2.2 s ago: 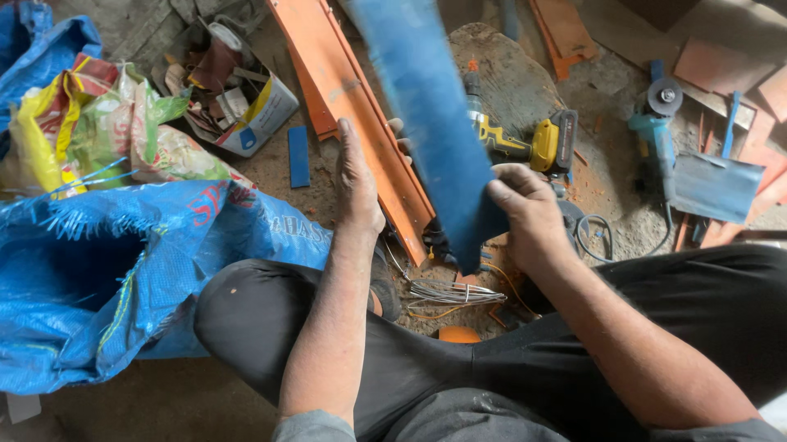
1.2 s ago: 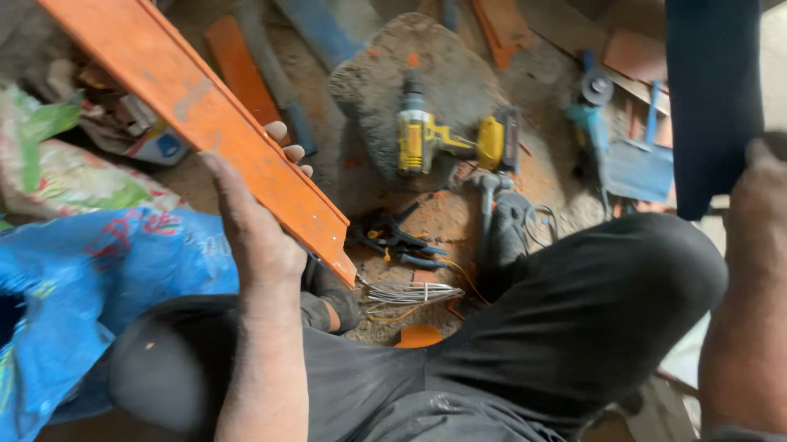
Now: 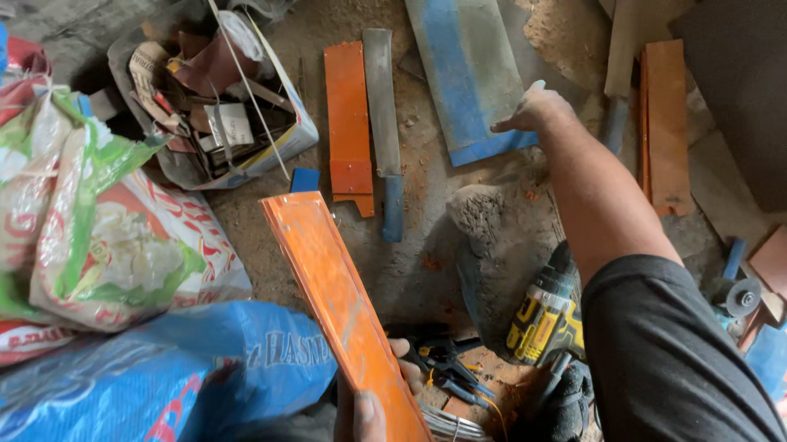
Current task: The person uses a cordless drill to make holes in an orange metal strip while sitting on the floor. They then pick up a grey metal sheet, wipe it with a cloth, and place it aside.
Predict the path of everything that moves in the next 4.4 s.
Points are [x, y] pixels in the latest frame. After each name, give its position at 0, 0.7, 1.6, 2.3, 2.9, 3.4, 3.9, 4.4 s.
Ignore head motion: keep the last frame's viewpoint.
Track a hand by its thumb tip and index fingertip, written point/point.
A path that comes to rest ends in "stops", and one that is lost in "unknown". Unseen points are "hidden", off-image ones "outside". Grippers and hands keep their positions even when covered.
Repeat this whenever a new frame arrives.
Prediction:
long orange sheath piece: [350, 325] [352, 322] [353, 314] [431, 326] [449, 350] [413, 311] stops
blue and grey rectangular sheet: [467, 68] [463, 60] [550, 70] [505, 359] [544, 321] [690, 345] [665, 346] [652, 346]
left hand: [345, 369]/[369, 338] [342, 365]/[375, 334] [333, 347]/[399, 335] [462, 366]/[471, 342] [472, 423]/[484, 391] [444, 329]/[429, 318] [440, 332]/[435, 323] [439, 339]/[437, 323]
right hand: [492, 131]/[542, 90] [472, 146]/[498, 79] [599, 93]/[598, 57] outside [551, 441]/[550, 398] outside/[659, 432] outside outside/[646, 438]

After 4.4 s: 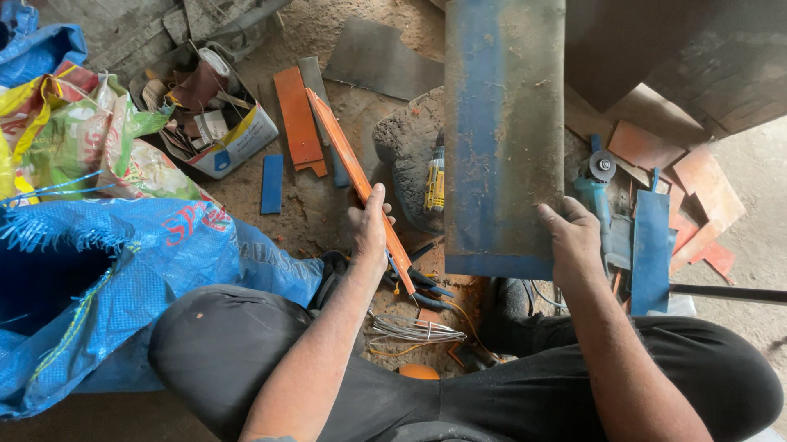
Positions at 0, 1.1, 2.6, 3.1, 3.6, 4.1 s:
long orange sheath piece: [357, 179] [382, 166] [227, 131] [283, 127] [309, 151] [310, 168]
blue and grey rectangular sheet: [504, 129] [434, 135] [561, 51] [481, 9] [407, 3] [424, 23]
left hand: [378, 187]/[382, 194] [417, 191]/[400, 182] [273, 155]/[264, 133] [323, 146]/[318, 139] [345, 158]/[335, 171] [347, 173]/[334, 189]
right hand: [541, 207]/[537, 199] [492, 226]/[488, 221] [605, 91]/[603, 78] [525, 3]/outside [441, 5]/[435, 4] [462, 5]/[456, 6]

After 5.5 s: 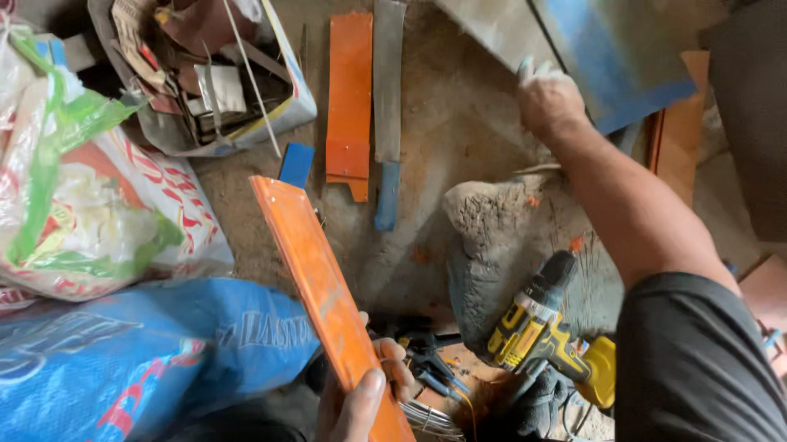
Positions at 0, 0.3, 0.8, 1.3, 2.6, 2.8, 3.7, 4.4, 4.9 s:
long orange sheath piece: [330, 301] [338, 311] [320, 422] outside outside outside outside [407, 401] [412, 392]
notched grey sheet: [498, 25] [568, 8] [515, 344] outside outside outside outside outside outside
left hand: [370, 383]/[356, 328] [366, 380]/[364, 332] outside/[381, 421] outside outside outside outside [374, 433]/[424, 375] outside/[413, 349]
right hand: [521, 106]/[521, 78] [578, 75]/[582, 57] outside/[634, 421] outside outside outside outside outside outside

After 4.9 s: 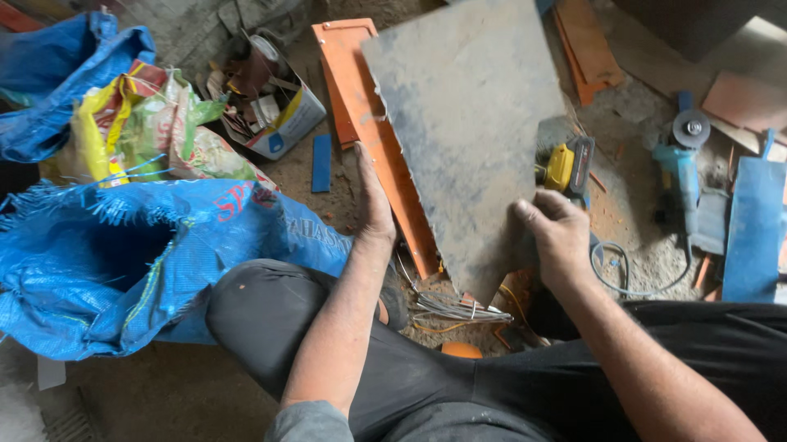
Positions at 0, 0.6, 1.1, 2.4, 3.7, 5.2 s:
long orange sheath piece: [379, 141] [378, 142] [377, 144] [460, 217] [409, 190] [444, 270]
notched grey sheet: [467, 129] [443, 153] [453, 119] [675, 159] [457, 125] [403, 128]
yellow cordless drill: [559, 167] [559, 167] [559, 167] [559, 167] hidden [503, 170]
left hand: [357, 153]/[381, 137] [362, 156]/[395, 138] [421, 176]/[422, 159] [467, 222]/[473, 192] [415, 175]/[423, 183] [392, 167]/[384, 154]
right hand: [519, 206]/[520, 196] [491, 210]/[490, 197] [499, 206]/[498, 191] [527, 192]/[525, 190] [542, 175]/[548, 176] [513, 189]/[506, 155]

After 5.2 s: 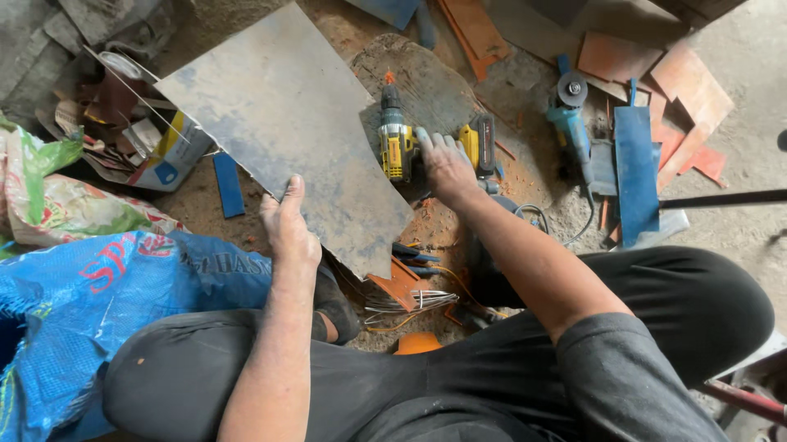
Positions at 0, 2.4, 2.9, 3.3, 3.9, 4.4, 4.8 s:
notched grey sheet: [295, 129] [318, 177] [265, 118] [244, 109] [283, 104] [283, 117] [248, 55]
yellow cordless drill: [418, 147] [534, 136] stops
dark grey cloth: hidden hidden [719, 176] [509, 58] [408, 129] [388, 138] [309, 116]
left hand: [295, 176]/[283, 162] [260, 177]/[254, 158] [258, 172]/[267, 170] [285, 164]/[246, 138] [316, 159]/[315, 159] [164, 101]/[257, 82] [263, 125]/[279, 120]
right hand: [435, 163]/[419, 130] [580, 362]/[582, 343] [711, 273]/[711, 253] [657, 102]/[699, 53] [428, 151]/[439, 105] [379, 187]/[394, 131] [325, 248]/[303, 194]

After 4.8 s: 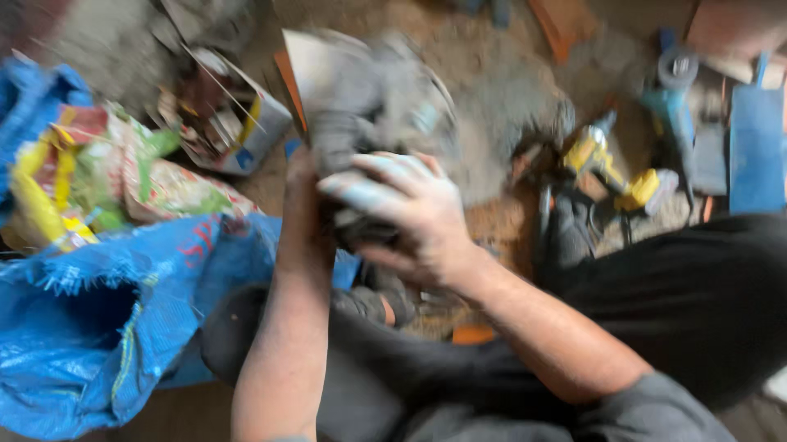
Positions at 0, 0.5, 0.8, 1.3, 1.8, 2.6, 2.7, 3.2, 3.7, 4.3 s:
notched grey sheet: [326, 74] [379, 140] [401, 143] [361, 125] [346, 156] [373, 151] [374, 153] [338, 138] [340, 137] [354, 143]
dark grey cloth: [375, 129] [461, 149] [529, 120] [456, 122] [430, 154] [534, 145] [530, 142] [407, 151] [401, 152] [430, 159]
left hand: [335, 136]/[349, 130] [355, 158]/[368, 148] [348, 155]/[357, 138] [351, 153]/[357, 150] [335, 155]/[323, 132] [324, 156]/[324, 146] [320, 154]/[323, 145] [310, 154]/[329, 139] [309, 165]/[329, 149] [322, 163]/[343, 150]
right hand: [384, 247]/[367, 199] [411, 198]/[416, 171] [486, 130]/[497, 124] [422, 189]/[429, 162] [418, 204]/[414, 176] [500, 133]/[518, 118] [483, 140]/[500, 125] [380, 223]/[376, 168] [360, 194]/[367, 173] [379, 209]/[382, 191]

